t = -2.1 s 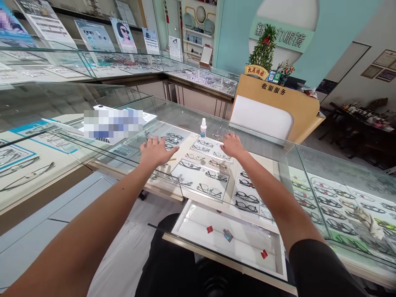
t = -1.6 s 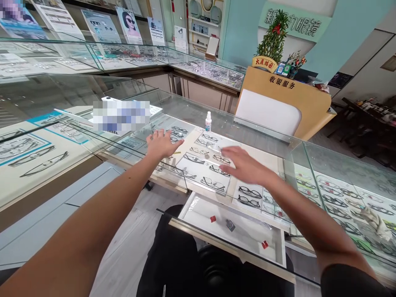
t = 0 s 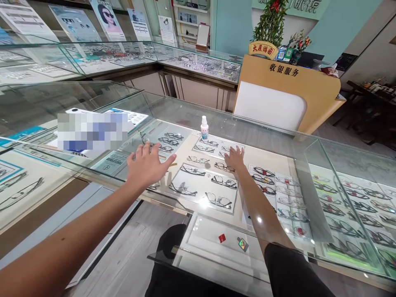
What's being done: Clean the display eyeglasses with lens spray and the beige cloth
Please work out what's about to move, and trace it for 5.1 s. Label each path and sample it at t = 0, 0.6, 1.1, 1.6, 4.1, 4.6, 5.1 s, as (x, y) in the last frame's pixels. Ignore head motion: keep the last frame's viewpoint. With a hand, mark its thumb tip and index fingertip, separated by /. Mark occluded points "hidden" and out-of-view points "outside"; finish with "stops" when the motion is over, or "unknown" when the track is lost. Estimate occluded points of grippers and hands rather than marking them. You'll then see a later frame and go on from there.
right hand: (226, 153)/(229, 150) (212, 155)/(211, 156) (190, 207)/(188, 202) outside/(253, 254) (259, 231)/(264, 199) (263, 231)/(273, 201) (267, 227)/(279, 202)

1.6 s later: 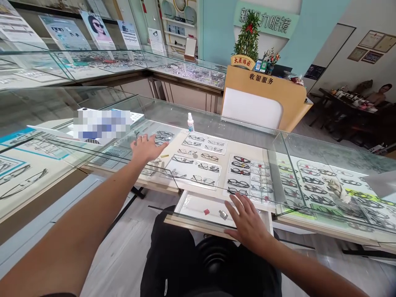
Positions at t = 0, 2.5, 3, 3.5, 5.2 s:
right hand: (223, 232)/(222, 204) (229, 193)/(232, 170) (232, 193)/(238, 172) (234, 190)/(243, 173) (235, 193)/(245, 172)

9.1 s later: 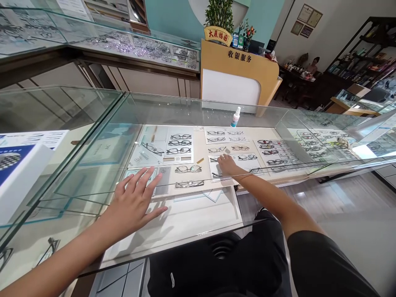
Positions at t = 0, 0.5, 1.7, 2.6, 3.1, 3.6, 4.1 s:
bunch of black-framed eyeglasses: (218, 167) (218, 166) (215, 178) (215, 158) (218, 158) stops
left hand: (167, 202)/(162, 173) (167, 201)/(163, 173) (167, 201)/(164, 173) (165, 200)/(163, 173) (164, 201)/(166, 178) (213, 187)/(216, 187) (219, 155)/(219, 152)
right hand: (224, 171)/(219, 159) (222, 168)/(221, 163) (220, 177)/(219, 177) (222, 160)/(222, 161) (226, 158)/(224, 154) (267, 144)/(269, 139) (265, 144)/(267, 140)

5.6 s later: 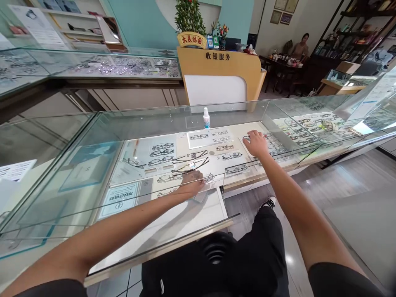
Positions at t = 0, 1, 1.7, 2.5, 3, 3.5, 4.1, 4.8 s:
bunch of thin dark-rimmed eyeglasses: (204, 178) (184, 145) (188, 144) (183, 144) stops
thin-framed eyeglasses: (199, 137) (199, 137) (199, 137) (199, 137) (199, 137) (199, 137) (198, 135) (214, 179)
left hand: (208, 182)/(206, 181) (187, 143)/(185, 145) (187, 148)/(188, 146) (197, 144)/(187, 142) (212, 178)/(209, 182) (209, 148)/(205, 145) (212, 139)/(211, 145) (223, 188)/(222, 178)

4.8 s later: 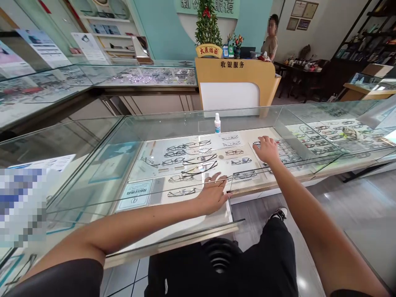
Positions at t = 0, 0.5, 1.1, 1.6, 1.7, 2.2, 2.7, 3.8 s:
thin-framed eyeglasses: (222, 183) (212, 203) (202, 134) (202, 137) (202, 136) stops
left hand: (230, 194)/(230, 183) (213, 214)/(207, 217) (203, 138)/(201, 142) (205, 142)/(202, 143) (204, 141)/(201, 141) (203, 140)/(200, 137) (201, 158)/(200, 149) (202, 164)/(197, 166)

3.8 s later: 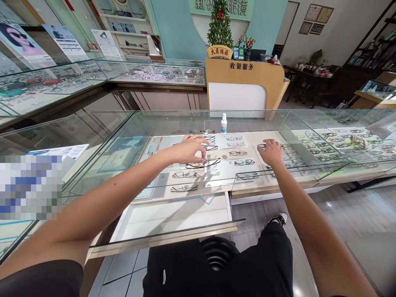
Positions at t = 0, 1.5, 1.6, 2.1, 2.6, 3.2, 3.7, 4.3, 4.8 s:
bunch of metal-rimmed eyeglasses: (184, 181) (184, 181) (183, 183) (183, 183) (178, 203) (164, 161) (173, 154) stops
left hand: (206, 162)/(201, 163) (138, 180)/(145, 172) stops
right hand: (260, 146)/(263, 142) (185, 195)/(187, 189) (185, 195)/(187, 186) (187, 186)/(186, 184) (181, 203)/(182, 204) (162, 161)/(165, 164) (167, 156)/(169, 159) (155, 219)/(159, 219) unknown

